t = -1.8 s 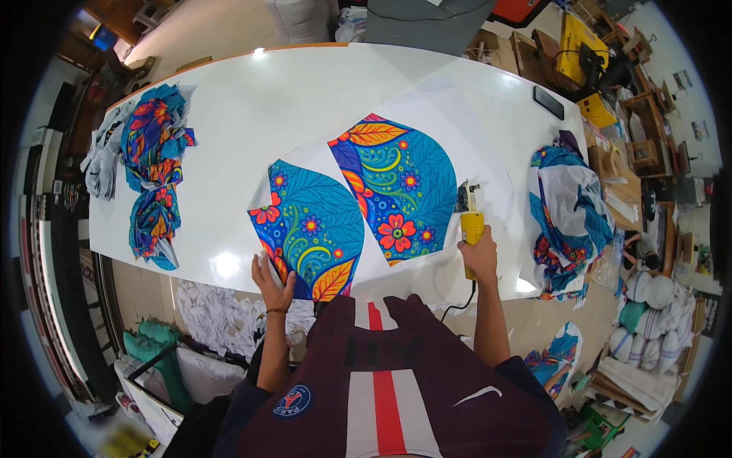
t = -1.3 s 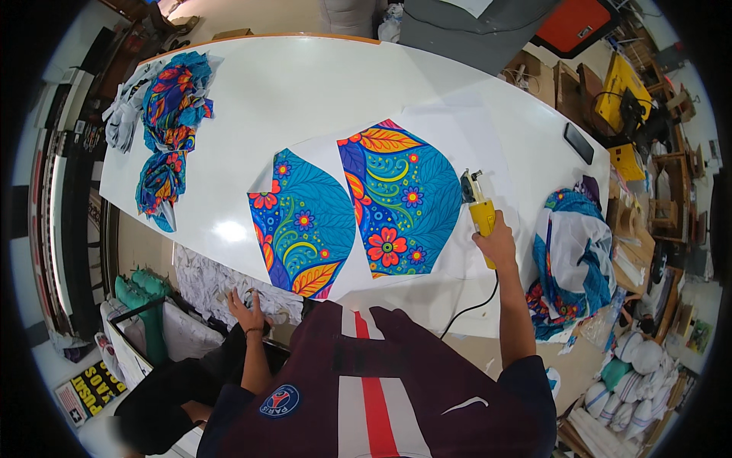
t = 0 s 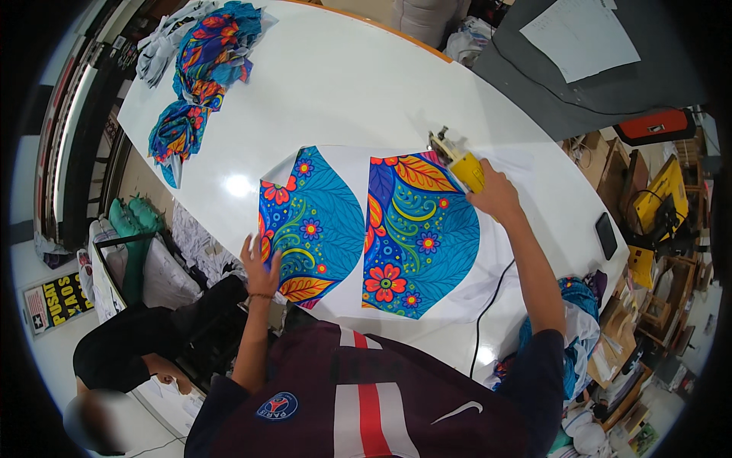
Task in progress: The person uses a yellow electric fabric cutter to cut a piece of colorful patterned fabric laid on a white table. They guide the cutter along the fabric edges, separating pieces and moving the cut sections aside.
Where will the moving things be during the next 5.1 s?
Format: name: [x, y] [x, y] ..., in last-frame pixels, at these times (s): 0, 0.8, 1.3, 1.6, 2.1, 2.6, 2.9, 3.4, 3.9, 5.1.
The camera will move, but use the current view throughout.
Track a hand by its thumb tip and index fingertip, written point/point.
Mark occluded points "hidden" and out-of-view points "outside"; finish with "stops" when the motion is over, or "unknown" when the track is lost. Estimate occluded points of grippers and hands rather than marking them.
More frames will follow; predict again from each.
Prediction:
yellow electric fabric cutter: [462, 167] [461, 333] [430, 381] [445, 360] [453, 356] [448, 355] [448, 354] [452, 348] [458, 345] [428, 345]
teal floral fabric piece: [419, 231] [374, 204] [400, 228] [401, 246] [406, 300] [413, 299] [427, 253] [405, 257] [374, 259] [368, 252]
teal floral fabric piece: [309, 227] [273, 158] [322, 152] [346, 158] [407, 198] [431, 190] [495, 173] [482, 188] [439, 187] [413, 180]
left hand: [278, 253]/[259, 235] [394, 153]/[370, 113] [464, 258]/[476, 224] [436, 266]/[444, 243] [477, 210]/[474, 182] [488, 219]/[474, 171] [528, 205]/[531, 169] [366, 256]/[363, 211] [377, 208]/[373, 168] [330, 283]/[324, 252]
right hand: [471, 197]/[482, 167] [444, 345]/[458, 337] [416, 382]/[425, 378] [429, 364]/[439, 358] [437, 358]/[445, 353] [434, 362]/[438, 355] [433, 361]/[438, 355] [437, 357]/[442, 349] [442, 352]/[448, 345] [410, 359]/[430, 356]

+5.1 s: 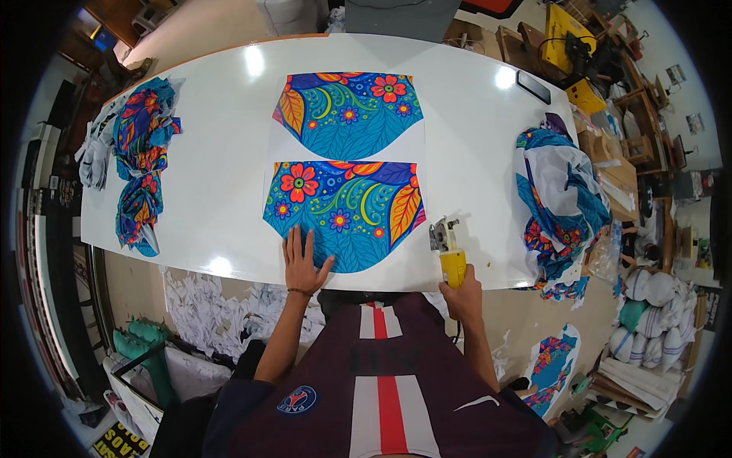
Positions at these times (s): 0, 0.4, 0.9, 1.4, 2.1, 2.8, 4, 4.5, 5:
yellow electric fabric cutter: [451, 260] [449, 251] [449, 236] [443, 204] [439, 178] [451, 208] [404, 177] [375, 170] [342, 164]
left hand: [329, 258]/[308, 231] [330, 258]/[310, 233] [332, 257]/[312, 233] [333, 256]/[312, 233] [334, 257]/[306, 231] [295, 283]/[273, 266] [305, 324]/[302, 325] [310, 334]/[309, 337] [307, 327]/[307, 329]
right hand: [444, 283]/[460, 270] [444, 276]/[461, 262] [444, 262]/[461, 248] [440, 230]/[458, 215] [434, 204]/[453, 191] [465, 228]/[463, 200] [423, 197]/[414, 166] [394, 188]/[384, 153] [360, 181]/[354, 148]

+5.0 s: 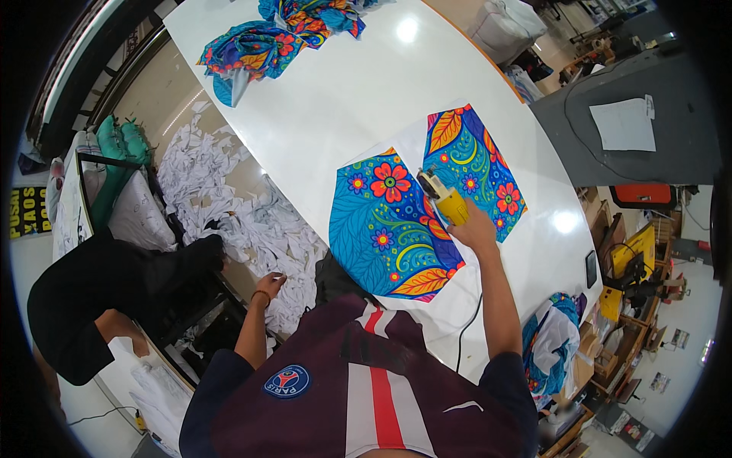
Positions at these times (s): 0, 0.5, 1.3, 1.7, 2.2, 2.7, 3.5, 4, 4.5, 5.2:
yellow electric fabric cutter: [448, 202] [420, 156] [525, 270] [493, 342] [452, 325] [469, 317] [474, 304] [479, 293] [495, 259] [485, 321]
teal floral fabric piece: [390, 229] [390, 229] [414, 234] [443, 246] [414, 224] [415, 225] [415, 225] [415, 225] [419, 224] [276, 99]
teal floral fabric piece: [472, 172] [472, 172] [512, 261] [525, 287] stops
left hand: [285, 276]/[281, 276] [281, 261]/[279, 258] [433, 248]/[445, 210] [428, 282]/[446, 248] [351, 216]/[382, 171] [352, 227]/[350, 190] [355, 226]/[350, 192] [355, 227]/[349, 192] [365, 228]/[357, 190] [276, 73]/[263, 70]
right hand: [449, 227]/[466, 199] [424, 182]/[437, 162] [507, 282]/[519, 272] [476, 350]/[487, 343] [440, 344]/[454, 338] [458, 335]/[473, 329] [463, 322]/[478, 315] [466, 310]/[482, 303] [481, 276]/[497, 272] [473, 332]/[481, 326]

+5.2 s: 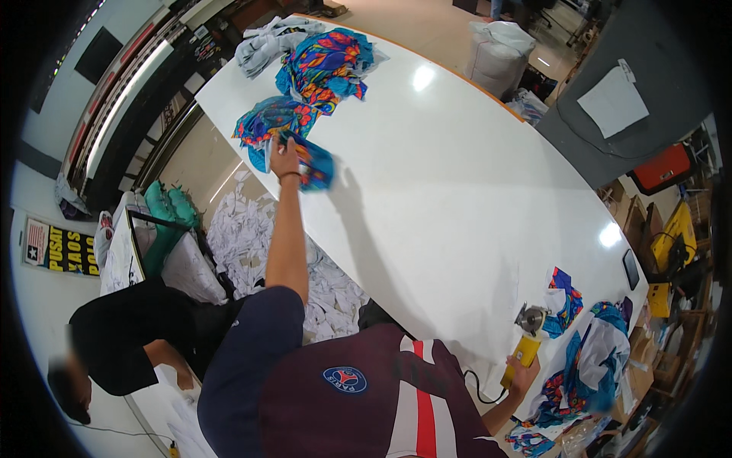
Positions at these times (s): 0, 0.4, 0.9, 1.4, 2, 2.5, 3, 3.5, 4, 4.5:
yellow electric fabric cutter: [525, 346] [513, 384] [507, 391] [507, 388] [506, 386] [508, 388] [503, 381] [499, 364] [510, 355] [516, 348]
teal floral fabric piece: [307, 163] [281, 128] stops
teal floral fabric piece: [562, 301] [562, 301] [562, 301] [551, 305] [456, 207] [539, 272] [489, 260] stops
left hand: [304, 140]/[292, 138] [398, 197]/[378, 176] [496, 321]/[516, 297] [491, 293]/[502, 287] [487, 181]/[476, 166] [519, 287]/[533, 261] [448, 280]/[452, 236] [406, 260]/[408, 236] stops
right hand: [513, 359]/[522, 351] [499, 387]/[508, 383] [493, 391]/[501, 387] [494, 390]/[500, 385] [495, 391]/[500, 386] [495, 391]/[500, 386] [486, 386]/[495, 383] [481, 378]/[500, 379] [493, 370]/[508, 371] [499, 362]/[513, 362]

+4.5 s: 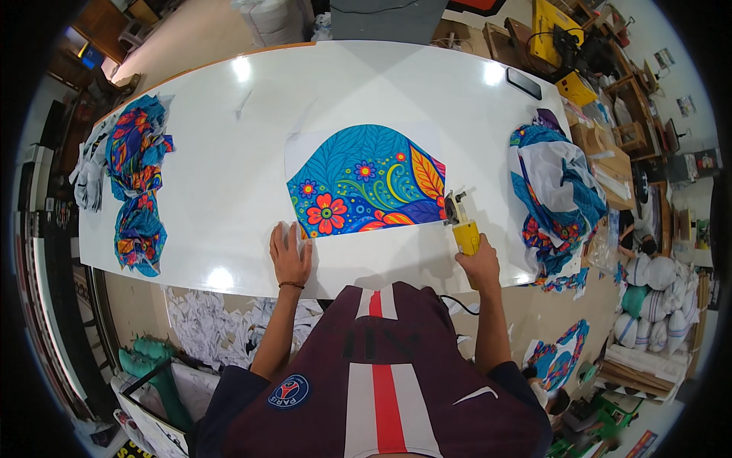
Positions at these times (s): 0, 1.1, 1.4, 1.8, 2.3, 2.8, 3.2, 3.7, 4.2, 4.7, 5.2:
yellow electric fabric cutter: [464, 231] [466, 203] [456, 235] [448, 219] [435, 198] [410, 161] [398, 146] [378, 136] [455, 198] [479, 280] [464, 257]
teal floral fabric piece: [366, 182] [343, 192] [330, 200] [328, 203] [328, 203] [328, 203] [328, 203] [328, 203] [331, 200] [390, 198] [393, 199]
left hand: [308, 244]/[293, 224] [274, 225]/[250, 211] [253, 239]/[239, 229] [222, 294]/[222, 293] [272, 334]/[272, 335] [258, 322]/[260, 323] [255, 322]/[256, 323] [234, 265]/[231, 261] [378, 188]/[341, 157] [397, 255]/[402, 208] [353, 257]/[334, 221]
right hand: [460, 255]/[475, 244] [465, 229]/[478, 212] [459, 260]/[470, 240] [453, 244]/[463, 223] [439, 223]/[451, 203] [420, 186]/[427, 161] [411, 169]/[412, 139] [392, 158]/[390, 135] [452, 220]/[454, 206] [467, 295]/[482, 286] [453, 274]/[472, 271]

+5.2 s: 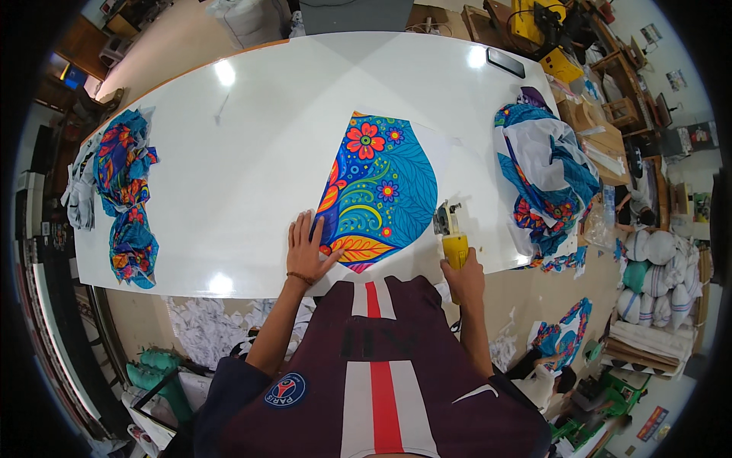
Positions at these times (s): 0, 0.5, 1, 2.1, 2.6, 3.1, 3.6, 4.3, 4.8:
yellow electric fabric cutter: [454, 243] [455, 223] [458, 196] [428, 124] [432, 212] [415, 188] [396, 165] [375, 136] [453, 191]
teal floral fabric piece: [376, 190] [376, 190] [376, 190] [380, 188] [305, 211] [308, 215] [308, 215] [312, 217] [190, 234]
left hand: [341, 252]/[319, 217] [341, 251]/[319, 217] [341, 251]/[319, 219] [361, 250]/[346, 214] [248, 231]/[225, 214] [263, 252]/[235, 243] [262, 252]/[235, 244] [278, 248]/[246, 238] [168, 232]/[151, 243]
right hand: [444, 262]/[464, 257] [445, 244]/[465, 240] [453, 218]/[470, 209] [426, 145]/[444, 134] [436, 235]/[449, 217] [421, 211]/[433, 191] [401, 189]/[414, 168] [373, 158]/[387, 143] [448, 204]/[452, 199]

